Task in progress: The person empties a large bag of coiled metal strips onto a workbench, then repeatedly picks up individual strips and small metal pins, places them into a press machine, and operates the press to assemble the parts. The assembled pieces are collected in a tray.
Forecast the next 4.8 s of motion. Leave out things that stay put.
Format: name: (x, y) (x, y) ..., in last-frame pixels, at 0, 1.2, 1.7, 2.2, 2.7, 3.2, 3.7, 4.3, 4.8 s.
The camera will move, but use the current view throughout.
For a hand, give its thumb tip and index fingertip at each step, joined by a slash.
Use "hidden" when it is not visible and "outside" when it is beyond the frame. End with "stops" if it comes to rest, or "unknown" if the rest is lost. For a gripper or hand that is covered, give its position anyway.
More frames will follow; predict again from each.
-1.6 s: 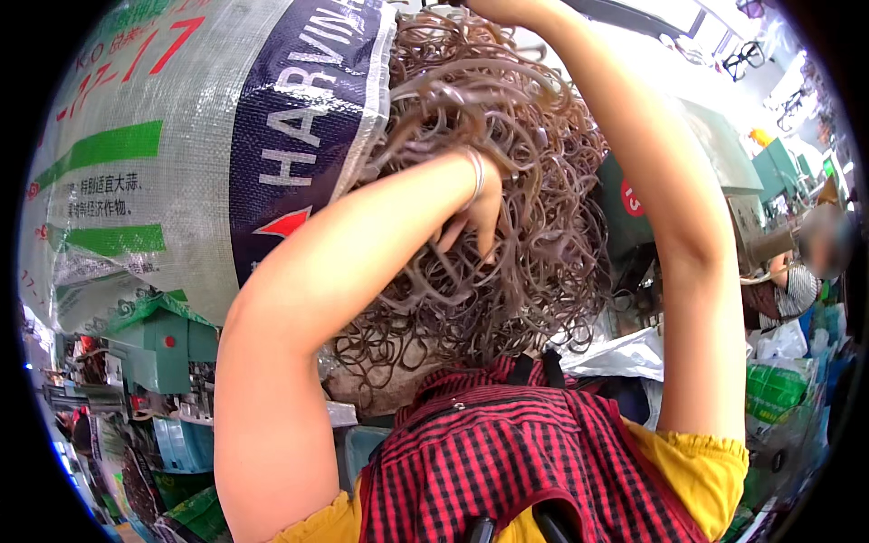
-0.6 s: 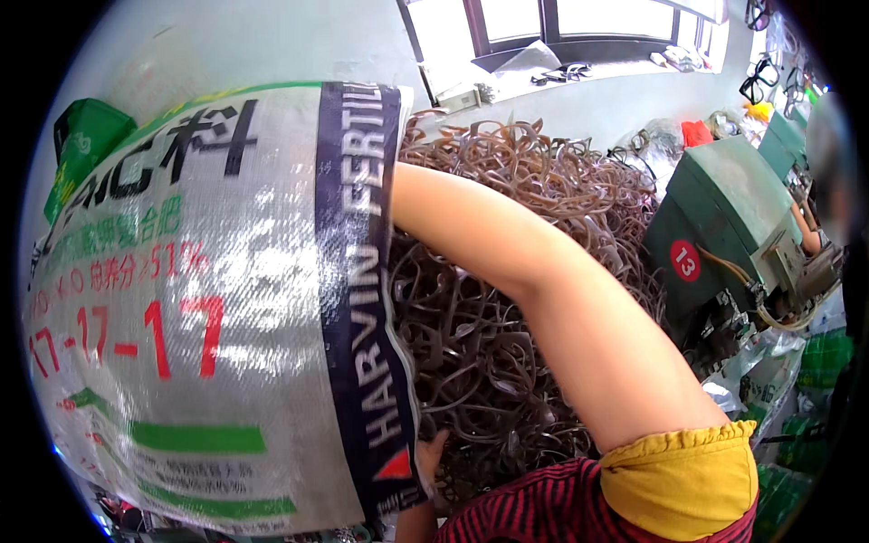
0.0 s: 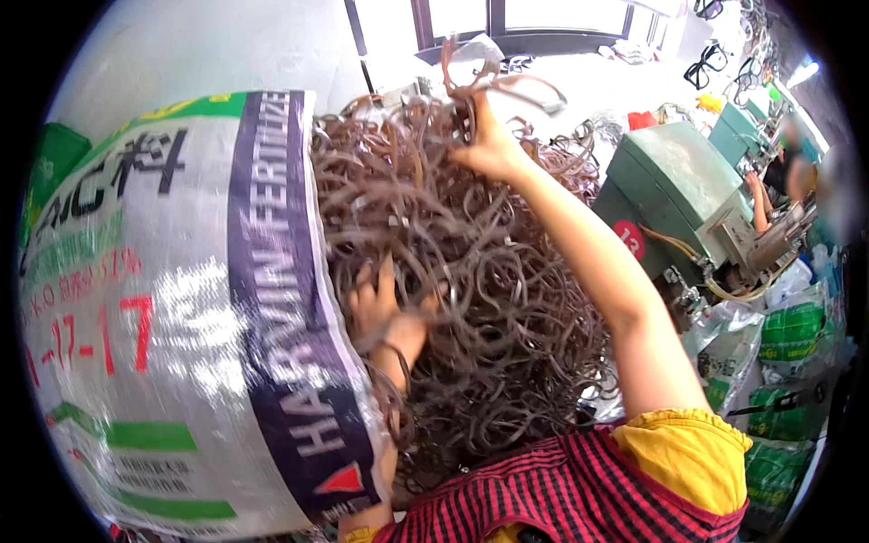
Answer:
large woven fertilizer sack: (197, 319) (197, 319) (241, 401) (203, 345) (199, 368) stops
tangled heap of brown eyeglass frames: (468, 271) (452, 350) (474, 312) (467, 301) (459, 278) (477, 306) (465, 328) (465, 319) (475, 338)
left hand: (434, 295)/(383, 258) (452, 503)/(442, 484) (399, 447)/(402, 437) (421, 451)/(407, 423) (401, 409)/(411, 396) (411, 391)/(420, 377) (417, 443)/(413, 430) (435, 403)/(452, 398) (439, 469)/(430, 451)
right hand: (453, 150)/(467, 96) (307, 232)/(274, 190) (269, 244)/(256, 229) (341, 241)/(323, 228) (405, 160)/(375, 152) (434, 128)/(433, 113) (606, 421)/(603, 415) (571, 354)/(556, 361) (604, 383)/(600, 361)

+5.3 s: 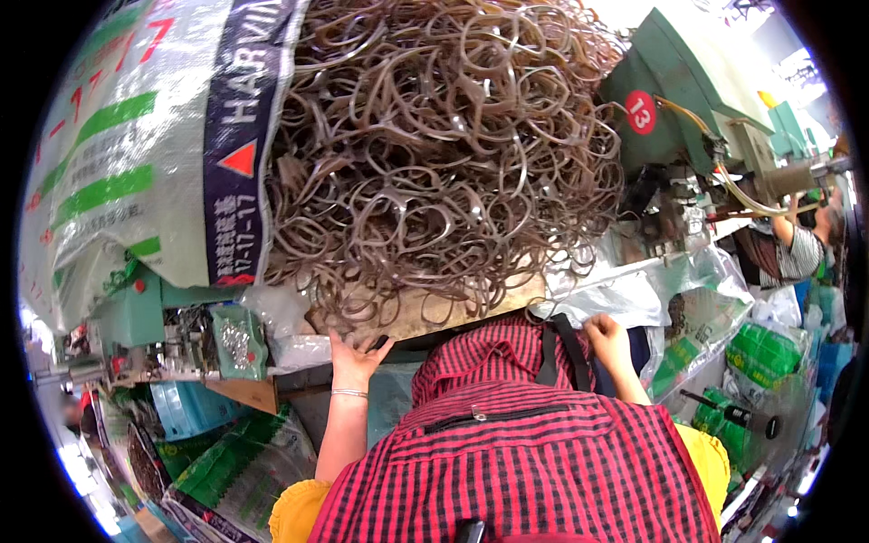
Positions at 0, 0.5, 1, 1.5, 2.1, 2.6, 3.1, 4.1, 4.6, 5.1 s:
large woven fertilizer sack: (156, 149) (156, 149) (156, 149) (156, 149) (156, 149) (156, 149) (179, 128) stops
tangled heap of brown eyeglass frames: (441, 149) (441, 149) (441, 149) (441, 149) (431, 136) (433, 121) (433, 74) (464, 122) (439, 111) (467, 121)
left hand: (328, 327)/(351, 332) (393, 333)/(408, 340) (511, 317)/(519, 316) (541, 349)/(554, 326) (336, 269)/(366, 257) (341, 298)/(353, 291) (325, 244)/(288, 247) outside (319, 273)/(307, 241) (393, 159)/(370, 105)
right hand: (587, 328)/(587, 329) (547, 306)/(541, 309) (556, 310)/(551, 313) (583, 283)/(571, 280) (529, 245)/(496, 252) (535, 244)/(515, 256) (311, 75)/(292, 39) outside (350, 164)/(328, 131) (410, 78)/(382, 42)

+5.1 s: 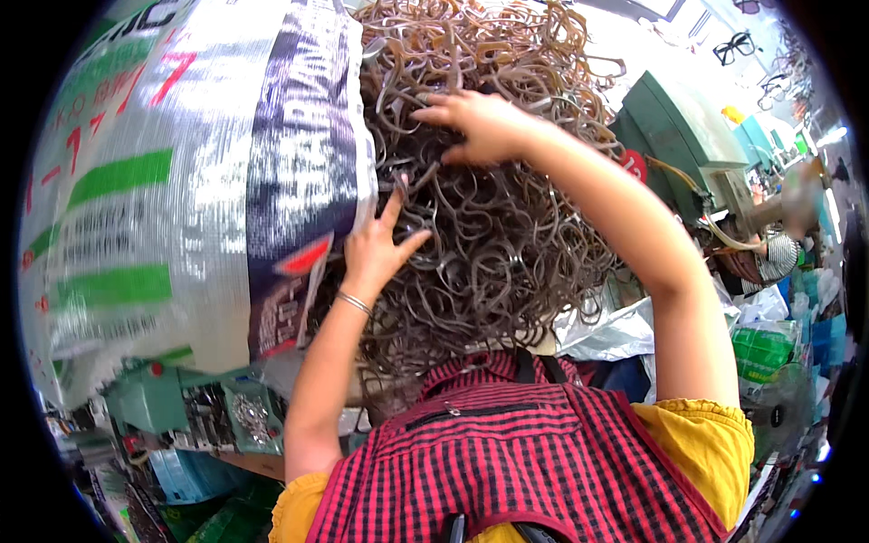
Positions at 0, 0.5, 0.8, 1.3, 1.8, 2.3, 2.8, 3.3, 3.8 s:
tangled heap of brown eyeglass frames: (482, 190) (470, 204) (464, 214) (464, 214) (464, 214) (464, 214) (464, 214) (480, 193) (506, 223)
dark blue padded stool: (622, 377) (622, 377) (625, 392) (640, 359) hidden hidden hidden hidden hidden
silver foil sheet: (604, 326) (604, 326) (604, 326) (604, 326) (604, 326) (585, 337) (575, 344) stops
left hand: (425, 234)/(404, 179) (378, 311)/(379, 282) (408, 403)/(408, 396) (491, 419)/(486, 413) (507, 390)/(511, 396) (506, 399)/(503, 398) (449, 406)/(422, 402) (481, 302)/(452, 299) (458, 353)/(430, 341)
right hand: (446, 155)/(418, 114) (602, 210)/(595, 197) (602, 416)/(612, 402) (608, 335)/(598, 339) (612, 330)/(611, 342) (643, 373)/(630, 385) (652, 343)/(650, 327) (540, 282)/(545, 262) (564, 276)/(555, 267)

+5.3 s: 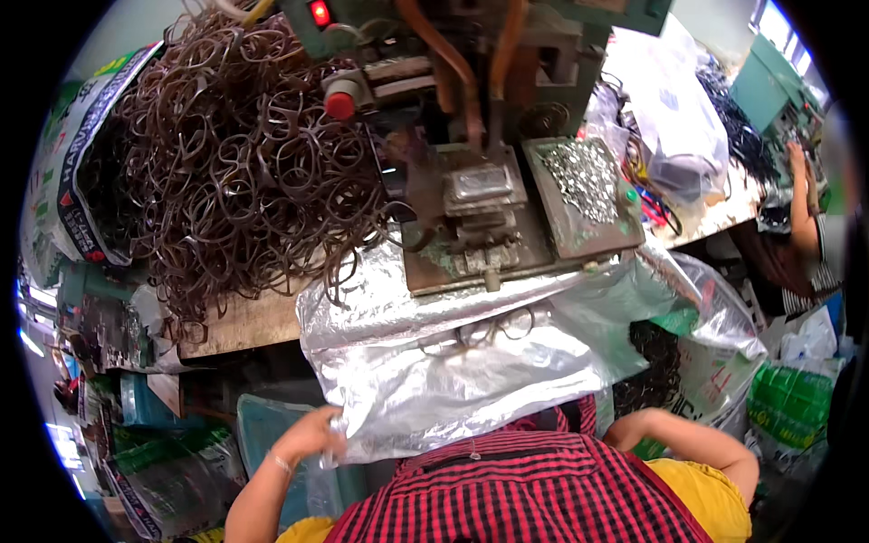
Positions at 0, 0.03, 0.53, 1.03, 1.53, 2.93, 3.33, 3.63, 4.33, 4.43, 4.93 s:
silver foil sheet: (468, 360) (466, 365) (486, 364) (490, 357) (470, 354) stops
open white and green collection sack: (693, 346) (693, 346) (693, 346) (693, 346) (693, 362) (725, 347) stops
brown eyeglass frame: hidden hidden hidden (280, 299) (273, 309) (480, 188) (499, 199) (534, 158) (496, 151) stops
brown eyeglass frame: hidden hidden hidden hidden hidden hidden hidden hidden (326, 250) (329, 251) (285, 252)
left hand: (340, 425)/(341, 405) (340, 441)/(340, 424) (320, 225)/(302, 228) (277, 292)/(268, 278) (254, 302)/(245, 290) (460, 216)/(502, 210) (482, 228)/(495, 214) (471, 241)/(482, 214) (313, 299)/(308, 287) (321, 276)/(317, 265) (295, 275)/(305, 261)
right hand: (601, 459)/(603, 452) (607, 456)/(607, 452) (590, 359)/(582, 337) (617, 397)/(626, 396) (747, 292)/(741, 305) (595, 192)/(602, 191) (618, 176)/(621, 173) (605, 177)/(605, 171) (591, 187)/(592, 179) (588, 195)/(590, 186) (591, 224)/(592, 200)

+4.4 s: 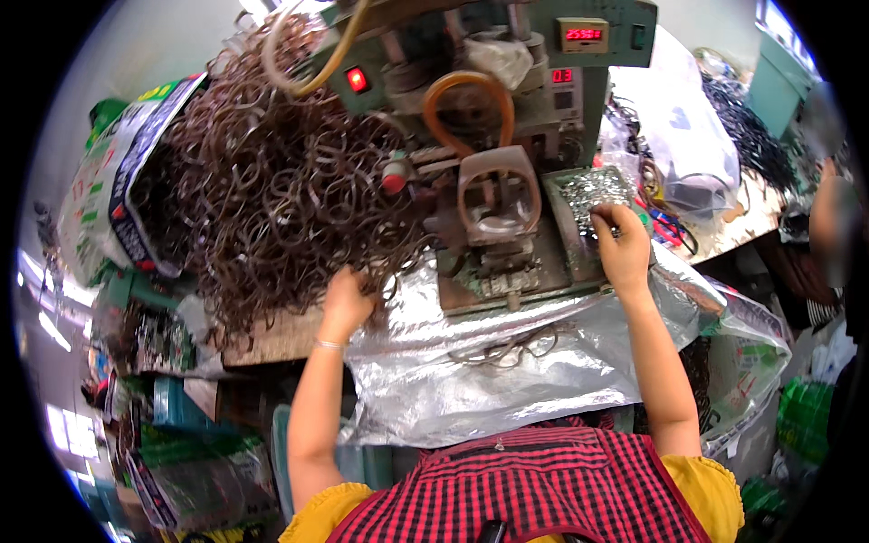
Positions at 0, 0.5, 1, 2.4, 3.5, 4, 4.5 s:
brown eyeglass frame: (498, 194) (498, 194) (497, 223) hidden (440, 366) stops
brown eyeglass frame: (373, 276) (334, 274) (317, 205) (555, 235) (488, 226) (501, 323) hidden
brown eyeglass frame: hidden hidden hidden hidden (355, 197) (369, 169) (490, 205)
left hand: (365, 296)/(362, 287) (343, 293)/(351, 282) (346, 230)/(331, 208) (434, 307)/(449, 292) (361, 244)/(360, 230) (380, 217)/(373, 193) (472, 245)/(485, 248)
right hand: (599, 220)/(600, 212) (592, 248)/(593, 227) (518, 208)/(532, 175) (593, 205)/(593, 201) (526, 212)/(532, 191) (516, 227)/(518, 187) (605, 214)/(612, 210)

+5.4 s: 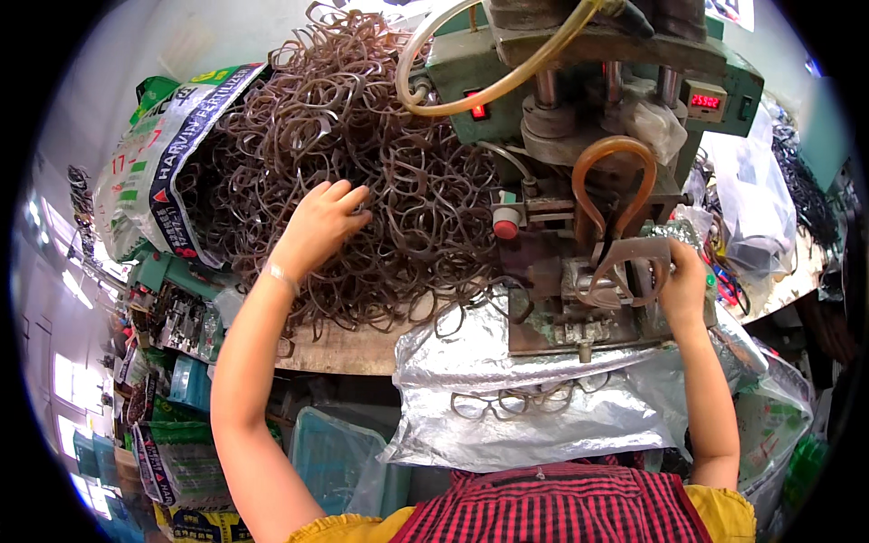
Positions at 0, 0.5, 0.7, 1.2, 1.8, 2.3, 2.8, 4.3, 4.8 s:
brown eyeglass frame: (627, 271) (627, 271) (627, 271) (610, 277) hidden hidden hidden hidden hidden
brown eyeglass frame: hidden (319, 255) (359, 245) (407, 270) (519, 260) (542, 277) (626, 289) (579, 339) (561, 393)
brown eyeglass frame: hidden hidden hidden hidden hidden hidden hidden (384, 167) (436, 243)
left hand: (344, 232)/(356, 222) (325, 276)/(327, 266) (377, 276)/(374, 256) (422, 303)/(419, 293) (544, 298)/(557, 295) (561, 299)/(590, 302) (434, 275)/(434, 250) (365, 186)/(369, 172) (451, 277)/(461, 252)
right hand: (657, 256)/(659, 246) (728, 354)/(730, 346) (680, 327)/(685, 309) (611, 267)/(624, 234) (660, 284)/(669, 263) (682, 261)/(687, 259) (685, 278)/(687, 269) (601, 269)/(613, 230) (667, 236)/(675, 223)

